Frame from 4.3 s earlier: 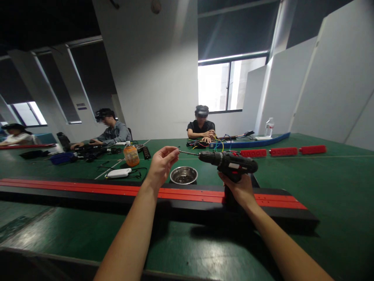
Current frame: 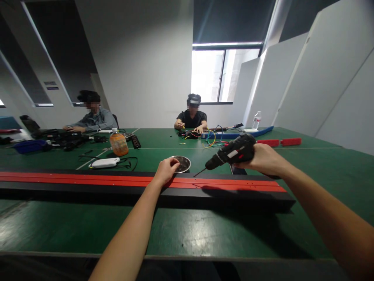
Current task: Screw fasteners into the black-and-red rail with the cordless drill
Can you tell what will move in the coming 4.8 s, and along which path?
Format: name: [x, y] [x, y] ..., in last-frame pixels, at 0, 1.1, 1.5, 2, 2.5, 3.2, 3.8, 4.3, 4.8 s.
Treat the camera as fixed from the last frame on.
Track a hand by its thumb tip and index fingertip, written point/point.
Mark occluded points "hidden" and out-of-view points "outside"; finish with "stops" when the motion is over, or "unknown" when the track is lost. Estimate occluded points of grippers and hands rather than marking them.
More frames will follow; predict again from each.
small screw: hidden [174, 140] [176, 140] [174, 139] [174, 140] [176, 140] [174, 141] [193, 181] [196, 179]
left hand: [180, 164]/[181, 165] [172, 142]/[169, 140] [176, 139]/[173, 138] [174, 141]/[170, 136] [175, 142]/[171, 136] [176, 141]/[174, 139] [177, 160]/[176, 162] [183, 167]/[179, 172] [183, 168]/[180, 171]

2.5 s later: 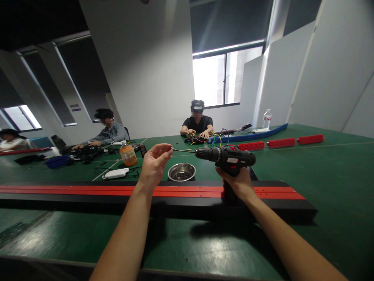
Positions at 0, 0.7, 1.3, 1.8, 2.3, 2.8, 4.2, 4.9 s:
black cordless drill: [231, 161] [232, 161] [232, 160] [236, 166] [238, 161] [208, 149] [225, 143] [231, 161]
small screw: [172, 150] [174, 150] [175, 150] [197, 190] [200, 187] [198, 190] hidden hidden
left hand: [173, 152]/[169, 146] [174, 151]/[173, 149] [181, 168]/[180, 170] [187, 175]/[184, 180] [187, 176]/[186, 179] [186, 177]/[185, 182] [186, 177]/[185, 181] [184, 176]/[186, 178]
right hand: [217, 169]/[219, 169] [217, 170]/[220, 170] [216, 169]/[220, 169] [240, 178]/[241, 172] [240, 175]/[243, 169] [221, 159]/[219, 149] [219, 158]/[222, 152] [215, 169]/[222, 174]

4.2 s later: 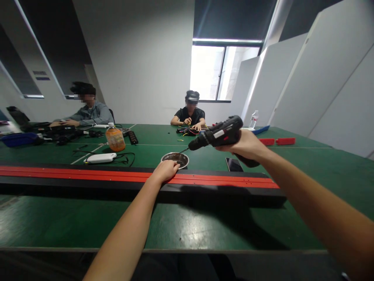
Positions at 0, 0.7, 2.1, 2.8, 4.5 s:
black cordless drill: [225, 134] [228, 152] [228, 152] [229, 152] [242, 159]
small screw: hidden hidden [175, 133] [177, 133] [196, 183]
left hand: [181, 165]/[178, 170] [179, 165]/[179, 167] [174, 131]/[170, 128] [177, 132]/[173, 129] [180, 165]/[179, 168]
right hand: [219, 148]/[220, 143] [213, 158]/[218, 163] [215, 159]/[217, 163] [214, 160]/[215, 160] [244, 168]/[251, 165]

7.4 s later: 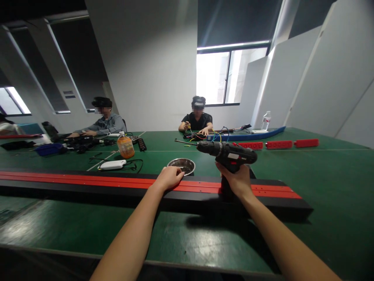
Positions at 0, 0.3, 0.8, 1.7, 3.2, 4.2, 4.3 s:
black cordless drill: [233, 156] [233, 156] [232, 157] [233, 156] [234, 157] [243, 162] [240, 159]
small screw: hidden hidden [171, 146] [176, 140] [176, 141] [201, 183] [201, 183]
left hand: [185, 173]/[182, 177] [183, 175]/[183, 176] [172, 143]/[169, 142] [176, 140]/[173, 138] [176, 143]/[173, 142] [186, 170]/[183, 177] [186, 170]/[183, 177]
right hand: [216, 165]/[220, 167] [217, 165]/[220, 167] [217, 165]/[220, 166] [217, 165]/[220, 165] [218, 165]/[220, 166] [244, 174]/[250, 170] [242, 171]/[249, 167]

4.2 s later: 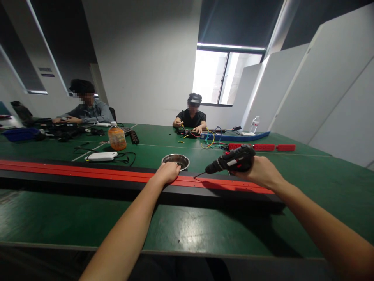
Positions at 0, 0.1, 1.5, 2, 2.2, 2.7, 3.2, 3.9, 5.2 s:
black cordless drill: [236, 161] [233, 157] [225, 143] [226, 153] stops
left hand: [181, 166]/[177, 172] [181, 166]/[177, 172] [181, 167]/[179, 172] [181, 168]/[181, 169] [176, 148]/[174, 149] [175, 136]/[172, 134] stops
right hand: [235, 171]/[241, 169] [234, 169]/[240, 166] [216, 155]/[220, 150] [211, 160]/[215, 165] stops

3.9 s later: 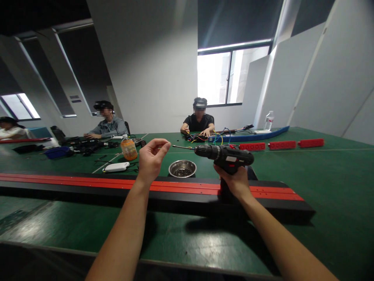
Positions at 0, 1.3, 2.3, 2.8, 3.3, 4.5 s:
black cordless drill: [230, 158] [230, 158] [234, 159] [253, 168] hidden [207, 150]
small screw: [172, 146] [174, 146] [176, 147] [200, 187] hidden [199, 195]
left hand: [172, 145]/[170, 144] [172, 146]/[171, 145] [181, 170]/[183, 170] [184, 172]/[185, 176] [185, 173]/[185, 177] [185, 174]/[183, 181]
right hand: [215, 167]/[218, 170] [215, 167]/[218, 171] [218, 169]/[222, 167] [250, 181]/[250, 174] unknown

